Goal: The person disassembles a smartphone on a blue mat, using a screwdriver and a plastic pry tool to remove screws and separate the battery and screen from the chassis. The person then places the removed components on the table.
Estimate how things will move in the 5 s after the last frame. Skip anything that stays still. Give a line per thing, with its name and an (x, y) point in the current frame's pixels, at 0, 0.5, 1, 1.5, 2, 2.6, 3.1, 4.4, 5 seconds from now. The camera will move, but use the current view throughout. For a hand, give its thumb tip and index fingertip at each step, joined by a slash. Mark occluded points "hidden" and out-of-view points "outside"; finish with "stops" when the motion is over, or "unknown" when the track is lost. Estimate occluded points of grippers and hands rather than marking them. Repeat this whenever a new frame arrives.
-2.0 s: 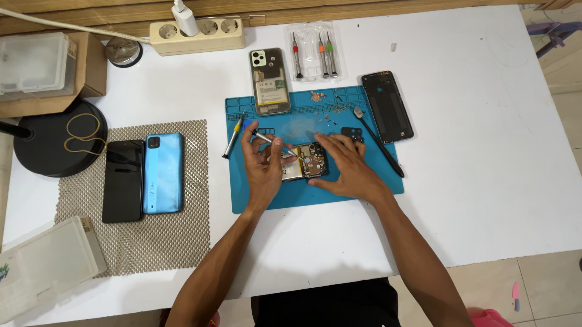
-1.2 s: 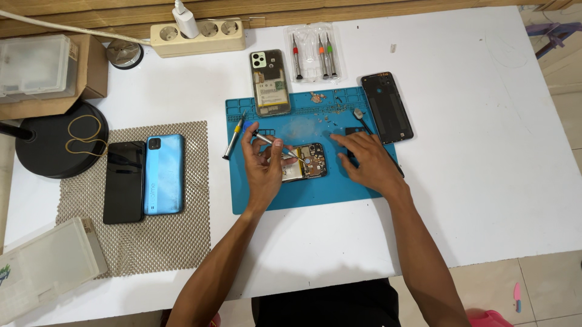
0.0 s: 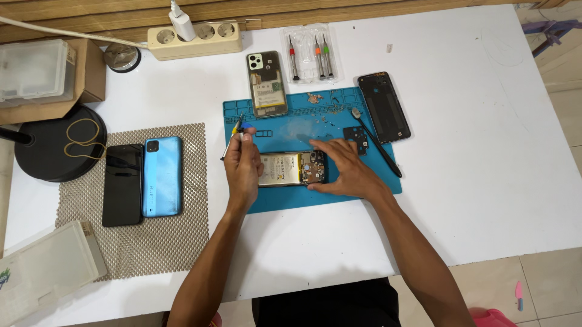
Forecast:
opened smartphone with exposed battery: (291, 169) (301, 155) (305, 151) (297, 142) (297, 143) (292, 145) (297, 153) (290, 160) (288, 163)
silver precision screwdriver: (243, 142) (241, 146) (247, 152) (251, 158) (254, 161) (259, 160) (264, 155) (237, 152) (238, 148)
left hand: (247, 137)/(258, 135) (262, 138)/(253, 150) (276, 152)/(258, 159) (274, 148)/(267, 148) (275, 148)/(261, 152) (280, 150)/(271, 153) (283, 149)/(274, 157) (264, 158)/(246, 156) (263, 160)/(246, 155)
right hand: (312, 195)/(312, 145) (317, 178)/(319, 136) (325, 164)/(327, 135) (323, 155)/(327, 138) (315, 162)/(323, 142) (309, 165)/(318, 145) (302, 177)/(313, 146) (309, 170)/(328, 142) (308, 183)/(322, 152)

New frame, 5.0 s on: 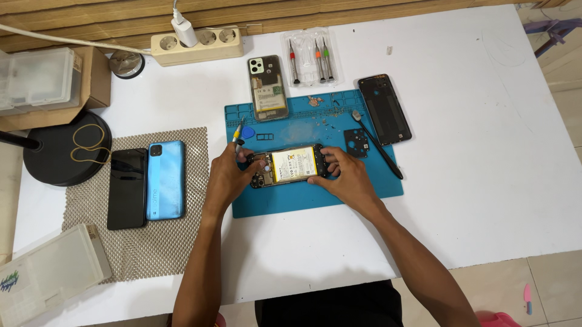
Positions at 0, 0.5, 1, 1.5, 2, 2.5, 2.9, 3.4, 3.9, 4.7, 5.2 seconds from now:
silver precision screwdriver: (239, 151) (237, 151) (213, 144) (229, 138) (295, 137) (296, 136) (298, 136) (291, 133) (294, 136) (300, 138) (306, 139)
left hand: (263, 162)/(247, 158) (263, 163)/(245, 157) (214, 139)/(222, 133) (235, 139)/(236, 127) (302, 140)/(284, 112) (301, 138)/(291, 113) (302, 139)/(290, 115) (295, 135)/(279, 111) (299, 138)/(287, 114) (305, 144)/(299, 121) (311, 147)/(308, 122)
right hand: (309, 184)/(323, 153) (309, 183)/(321, 156) (302, 191)/(314, 143) (303, 191)/(313, 144) (300, 193)/(319, 137) (299, 194)/(321, 136) (299, 194)/(320, 137) (315, 157)/(315, 152) (340, 144)/(339, 134) (340, 149)/(340, 140) (335, 152)/(328, 140)

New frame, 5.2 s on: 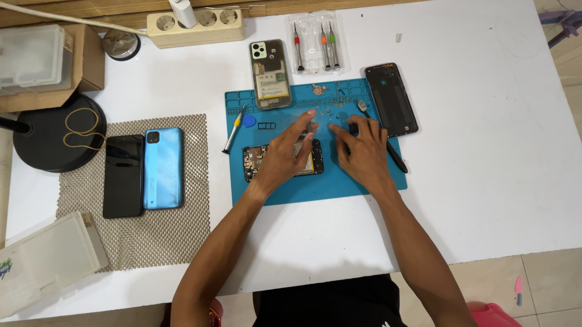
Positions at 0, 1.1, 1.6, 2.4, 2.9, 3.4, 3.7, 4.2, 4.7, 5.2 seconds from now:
silver precision screwdriver: (310, 129) (313, 129) (309, 129) (310, 128) (310, 128) (308, 128) (307, 125) (297, 119) (285, 116) (287, 119)
left hand: (314, 137)/(313, 111) (314, 140)/(313, 109) (318, 138)/(310, 105) (312, 138)/(313, 108) (314, 140)/(312, 109) (319, 139)/(312, 107) (316, 136)/(305, 100) (307, 130)/(278, 93) (294, 121)/(261, 91) (296, 124)/(265, 94)
right hand: (339, 142)/(332, 130) (320, 149)/(323, 133) (321, 148)/(323, 133) (323, 142)/(331, 150) (327, 139)/(332, 141) (331, 136)/(332, 147) (329, 139)/(332, 143) (317, 149)/(319, 137) (313, 140)/(313, 139) (311, 143)/(315, 141)

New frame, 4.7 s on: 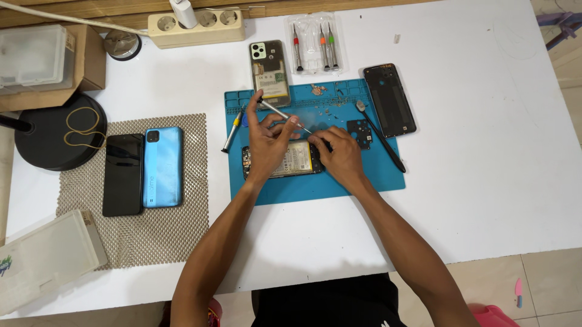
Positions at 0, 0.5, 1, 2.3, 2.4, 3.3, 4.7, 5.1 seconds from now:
silver precision screwdriver: (285, 116) (287, 119) (288, 120) (302, 129) (302, 128) (313, 139) stops
left hand: (293, 121)/(260, 91) (295, 124)/(264, 94) (297, 125)/(266, 94) (311, 142)/(296, 104) (312, 143)/(297, 105) (317, 150)/(315, 127) (313, 143)/(312, 117) (313, 144)/(316, 122)
right hand: (312, 140)/(313, 139) (310, 143)/(314, 141) (313, 141)/(316, 142) (307, 182)/(316, 128) (306, 182)/(315, 126) (308, 182)/(316, 131) (312, 148)/(328, 128) (311, 153)/(323, 129)

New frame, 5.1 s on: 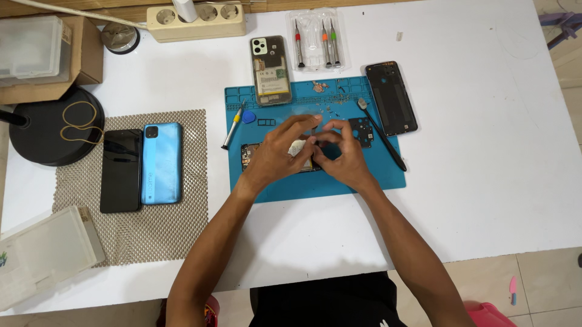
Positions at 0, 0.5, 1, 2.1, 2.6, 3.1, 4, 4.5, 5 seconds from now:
silver precision screwdriver: (314, 134) (313, 133) (301, 123) (314, 128) stops
left hand: (314, 143)/(317, 121) (314, 149)/(319, 112) (310, 135)/(294, 100) (318, 139)/(319, 107) stops
right hand: (312, 152)/(324, 128) (324, 144)/(328, 124) (328, 137)/(336, 120) (321, 150)/(324, 122) (314, 149)/(324, 122) stops

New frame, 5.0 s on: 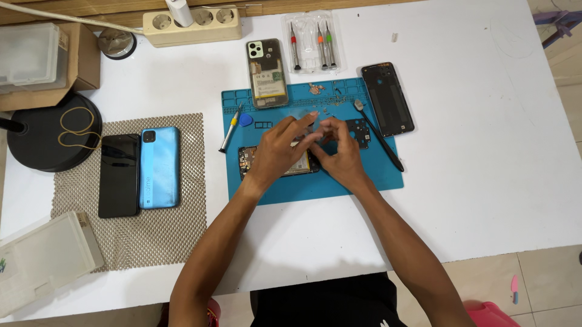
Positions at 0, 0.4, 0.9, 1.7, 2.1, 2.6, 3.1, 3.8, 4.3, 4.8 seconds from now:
left hand: (319, 138)/(317, 110) (320, 138)/(317, 110) (318, 140)/(309, 107) (311, 137)/(295, 99) (316, 149)/(318, 119) (320, 144)/(325, 119) (318, 142)/(323, 116) stops
right hand: (311, 146)/(324, 123) (310, 148)/(322, 123) (326, 135)/(332, 116) (325, 138)/(329, 122) (323, 140)/(326, 122) (310, 157)/(317, 124) (310, 151)/(324, 125) (310, 149)/(325, 127) (313, 150)/(326, 125) (315, 152)/(325, 126)

